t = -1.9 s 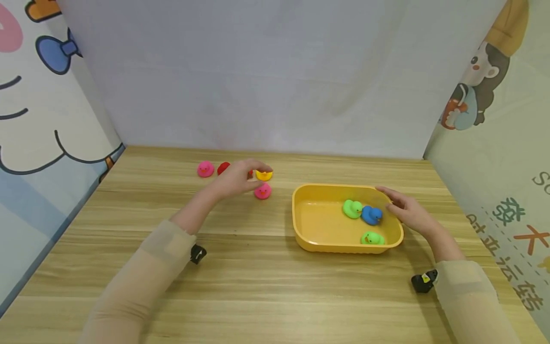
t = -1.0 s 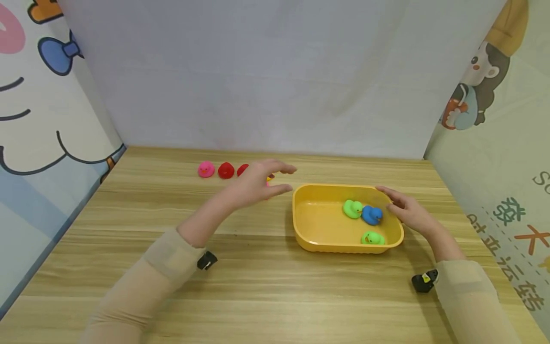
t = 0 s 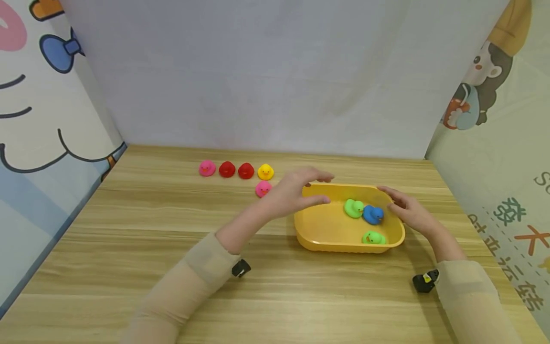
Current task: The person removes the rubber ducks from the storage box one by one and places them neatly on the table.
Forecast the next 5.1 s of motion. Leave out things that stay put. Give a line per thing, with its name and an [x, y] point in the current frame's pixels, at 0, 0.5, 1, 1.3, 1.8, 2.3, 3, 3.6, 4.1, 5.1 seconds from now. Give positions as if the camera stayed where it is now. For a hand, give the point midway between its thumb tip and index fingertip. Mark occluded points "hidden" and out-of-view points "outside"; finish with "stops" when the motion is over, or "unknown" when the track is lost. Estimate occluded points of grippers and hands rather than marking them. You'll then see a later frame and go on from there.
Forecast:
green rubber duck: [373, 239] [373, 239] [373, 239] [373, 239] [373, 239] [373, 239] [373, 238] [372, 237] [364, 234] [352, 219]
left hand: [325, 189] [339, 198] [355, 209] [360, 213] [367, 220] [368, 231] [363, 233] [361, 233] [358, 229] [347, 214]

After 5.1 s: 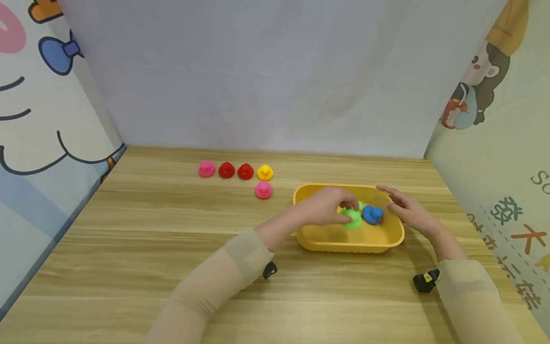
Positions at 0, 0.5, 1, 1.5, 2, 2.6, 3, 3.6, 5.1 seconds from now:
green rubber duck: [352, 219] [347, 212] [340, 205] [329, 197] [312, 186] [286, 174] [266, 168] [248, 169] [245, 183]
left hand: [346, 214] [341, 208] [334, 201] [323, 195] [304, 186] [276, 175] [258, 168] [242, 169] [243, 180]

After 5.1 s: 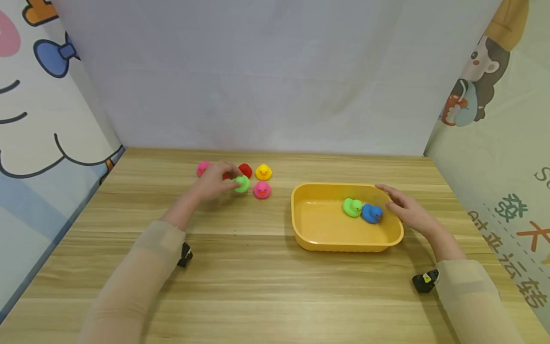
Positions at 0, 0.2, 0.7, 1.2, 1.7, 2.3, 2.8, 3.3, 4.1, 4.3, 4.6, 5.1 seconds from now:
left hand: [241, 181] [241, 183] [242, 186] [241, 187] [239, 178] [241, 170] [252, 168] [267, 170] [306, 176] [317, 182] [329, 188] [340, 197]

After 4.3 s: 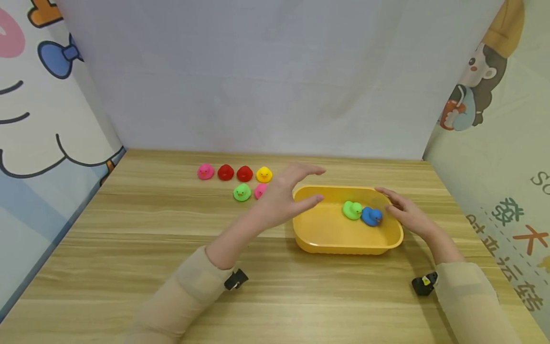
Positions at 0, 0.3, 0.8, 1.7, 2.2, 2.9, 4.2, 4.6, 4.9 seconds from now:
green rubber duck: [352, 210] [352, 210] [352, 210] [352, 210] [352, 210] [352, 211] [347, 219] [344, 219] [342, 215]
left hand: [318, 183] [330, 190] [340, 199] [344, 204] [348, 207] [350, 210] [345, 215] [343, 214] [341, 210]

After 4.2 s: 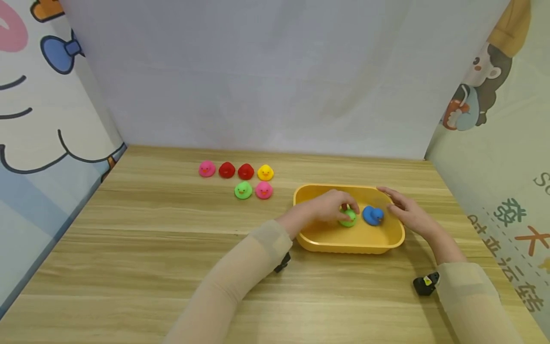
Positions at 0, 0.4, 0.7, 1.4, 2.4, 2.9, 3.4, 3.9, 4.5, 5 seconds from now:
green rubber duck: [348, 218] [345, 218] [343, 214] [340, 202] [326, 193] [313, 191] [294, 186] [270, 177] [241, 172] [229, 173]
left hand: [346, 214] [344, 213] [342, 209] [339, 199] [324, 190] [311, 191] [290, 188] [265, 182] [237, 178] [226, 178]

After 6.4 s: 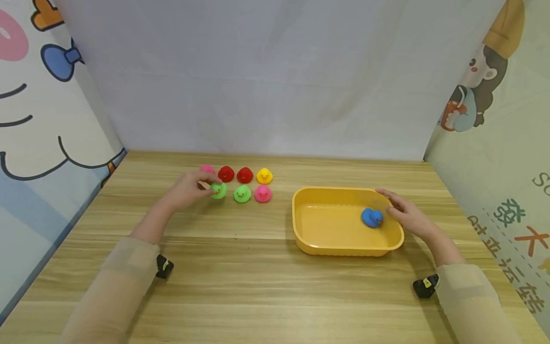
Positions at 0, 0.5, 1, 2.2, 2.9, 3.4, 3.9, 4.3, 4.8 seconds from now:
left hand: [219, 188] [222, 187] [222, 189] [225, 181] [235, 174] [247, 173] [264, 166] [288, 163] [320, 167]

